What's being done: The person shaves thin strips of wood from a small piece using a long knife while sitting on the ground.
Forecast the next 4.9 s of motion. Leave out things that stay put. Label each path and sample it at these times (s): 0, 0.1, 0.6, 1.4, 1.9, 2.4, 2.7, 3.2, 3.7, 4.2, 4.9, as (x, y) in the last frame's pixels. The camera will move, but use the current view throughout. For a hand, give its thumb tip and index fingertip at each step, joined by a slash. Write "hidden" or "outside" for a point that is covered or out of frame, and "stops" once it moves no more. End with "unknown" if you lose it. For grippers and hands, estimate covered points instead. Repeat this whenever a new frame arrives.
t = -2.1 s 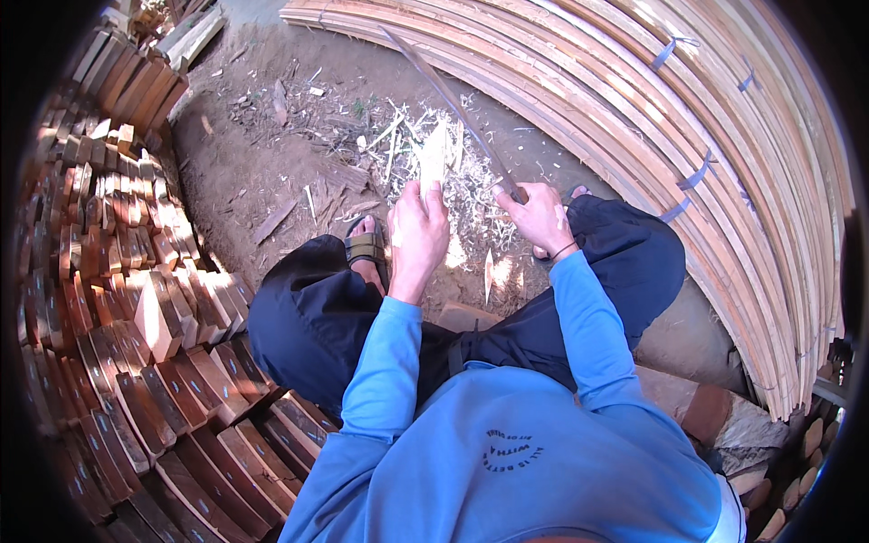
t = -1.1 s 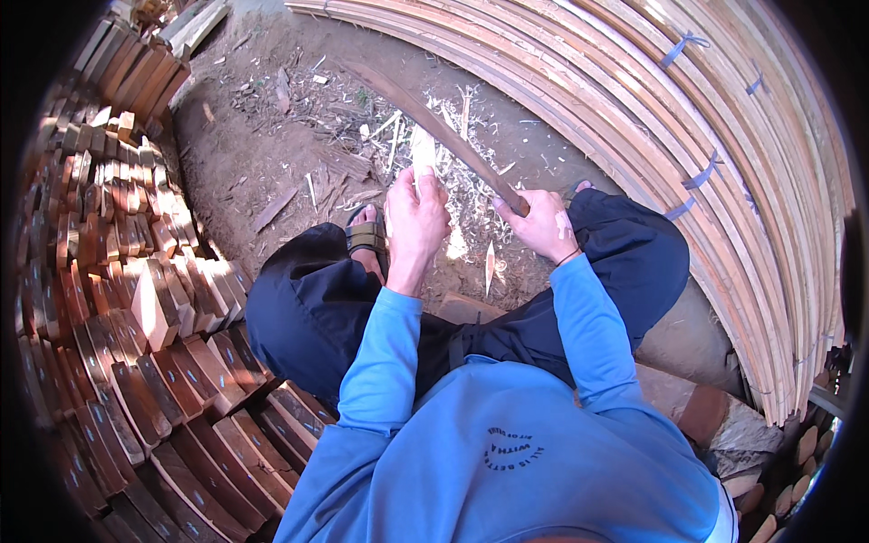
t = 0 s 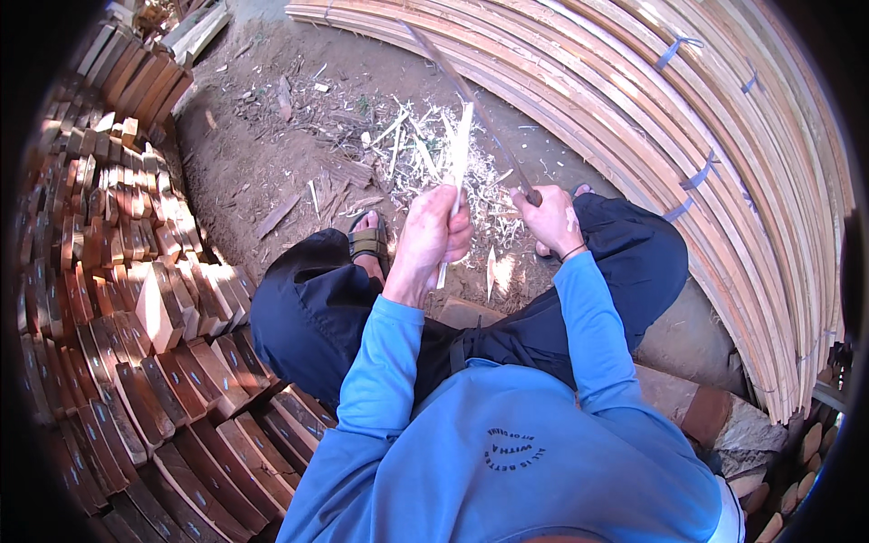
long machete knife: (475, 106) (494, 100) (448, 143) (461, 125) (455, 104) (442, 130) (468, 102) (430, 125) (457, 98) (419, 119) (442, 121)
small pointed pale wood piece: (455, 190) (469, 188) (430, 203) (437, 196) (448, 194) (431, 186) (440, 180) (433, 180) (444, 180) (431, 178) (433, 184)
left hand: (453, 183)/(465, 205) (457, 177)/(472, 204) (414, 161)/(436, 192) (427, 164)/(446, 200) (447, 176)/(454, 216) (438, 179)/(437, 206) (444, 179)/(443, 209) (433, 177)/(439, 206) (448, 179)/(447, 207) (443, 176)/(435, 201) (434, 172)/(439, 209)
right hand: (513, 196)/(524, 207) (518, 178)/(530, 193) (517, 221)/(525, 218) (522, 212)/(530, 207) (508, 191)/(520, 198) (514, 204)/(523, 206) (515, 186)/(527, 190) (503, 201)/(515, 207) (505, 184)/(517, 191) (490, 194)/(504, 195) (496, 198)/(511, 204)

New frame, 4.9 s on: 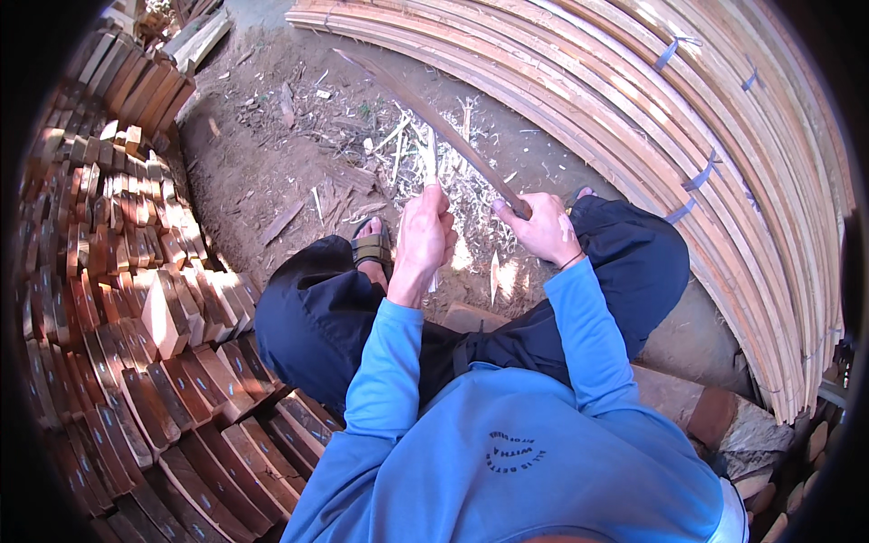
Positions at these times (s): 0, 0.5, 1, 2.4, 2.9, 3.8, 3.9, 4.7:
long machete knife: (440, 126) (437, 139) (464, 89) (445, 160) (454, 146) (443, 163) (444, 163) (435, 128)
small pointed pale wood piece: (432, 190) (440, 207) (444, 199) (447, 197) (438, 191) (427, 187) (430, 186) (443, 190)
left hand: (432, 179)/(438, 215) (434, 173)/(449, 210) (439, 177)/(452, 212) (448, 183)/(450, 221) (436, 182)/(449, 215) (440, 183)/(437, 194) (441, 184)/(436, 193) (453, 193)/(447, 204)
right hand: (495, 203)/(511, 208) (504, 211)/(521, 217) (511, 174)/(524, 184) (540, 215)/(548, 220) (533, 215)/(549, 227) (524, 224)/(542, 232) (525, 222)/(542, 232) (500, 195)/(515, 201)

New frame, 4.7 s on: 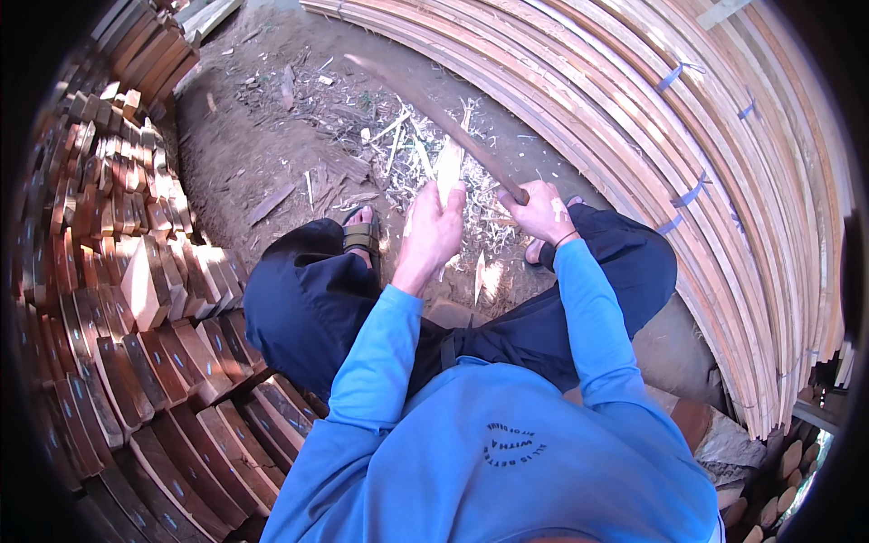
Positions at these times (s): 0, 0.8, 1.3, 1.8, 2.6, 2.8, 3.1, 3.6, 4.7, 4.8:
long machete knife: (444, 122) (441, 130) (450, 136) (454, 109) (445, 135) (439, 127) (450, 107) (450, 135) stops
left hand: (457, 186)/(449, 197) (452, 184)/(435, 191) (449, 181)/(433, 188) (458, 190)/(441, 196) (457, 183)/(440, 189) (457, 184)/(440, 191) (460, 187)/(442, 194) (451, 181)/(434, 188) stops
right hand: (500, 193)/(512, 202) (499, 205)/(512, 214) (499, 207)/(513, 213) (490, 185)/(503, 193) (496, 207)/(515, 220) (487, 204)/(508, 212) (488, 176)/(504, 188) (497, 211)/(517, 222) (506, 208)/(523, 220) (502, 202)/(520, 215)

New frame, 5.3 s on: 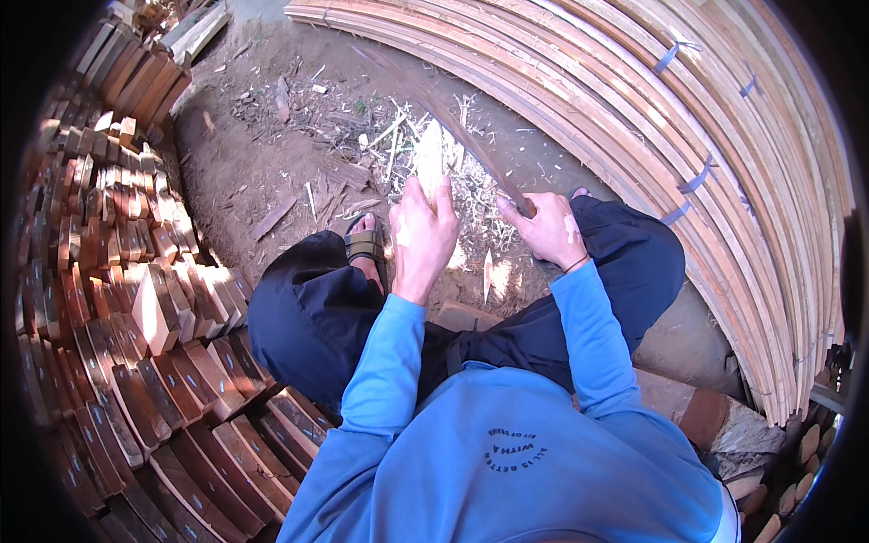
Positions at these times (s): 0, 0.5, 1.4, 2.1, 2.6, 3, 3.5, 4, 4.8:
long machete knife: (448, 122) (473, 102) (465, 94) (487, 92) (443, 141) (477, 91) (433, 138) (501, 80) (473, 115)
small pointed pale wood piece: (430, 176) (444, 178) (452, 188) (448, 173) (438, 182) (441, 178) (435, 179) (445, 177) (420, 169)
left hand: (443, 182)/(427, 192) (443, 172)/(452, 202) (436, 169)/(473, 186) (442, 171)/(462, 185) (438, 182)/(448, 194) (447, 184)/(458, 199) (438, 181)/(447, 196) (449, 181)/(455, 200) (426, 177)/(424, 185)
right hand: (501, 204)/(518, 208) (508, 192)/(527, 210) (516, 191)/(532, 199) (531, 184)/(550, 198) (517, 211)/(540, 224) (527, 169)/(543, 199) (503, 196)/(530, 210) (533, 152)/(544, 187) (528, 195)/(547, 224)

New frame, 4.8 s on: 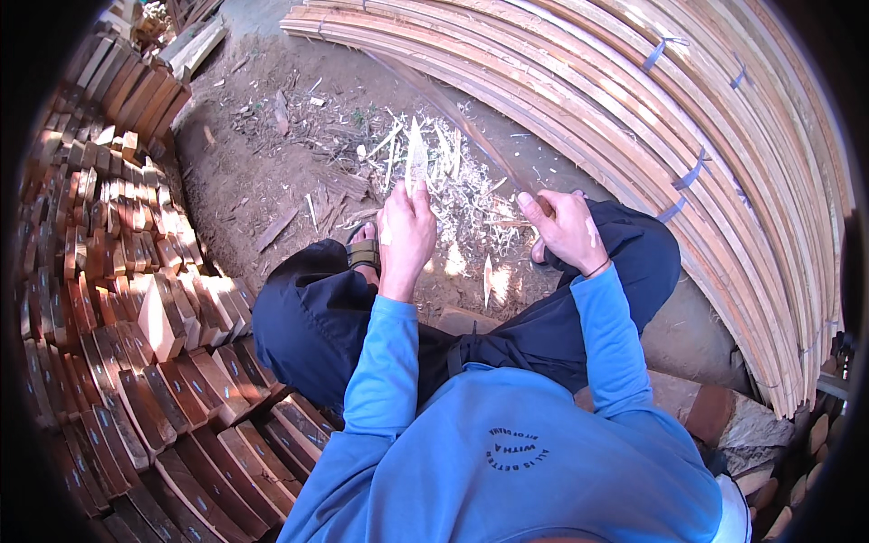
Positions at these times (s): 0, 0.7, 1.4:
long machete knife: (464, 122) (476, 118) (440, 168)
left hand: (422, 184)/(420, 192) (424, 196)/(414, 206) (419, 204)/(412, 206)
right hand: (521, 198)/(542, 226) (514, 182)/(530, 211) (497, 221)/(524, 236)

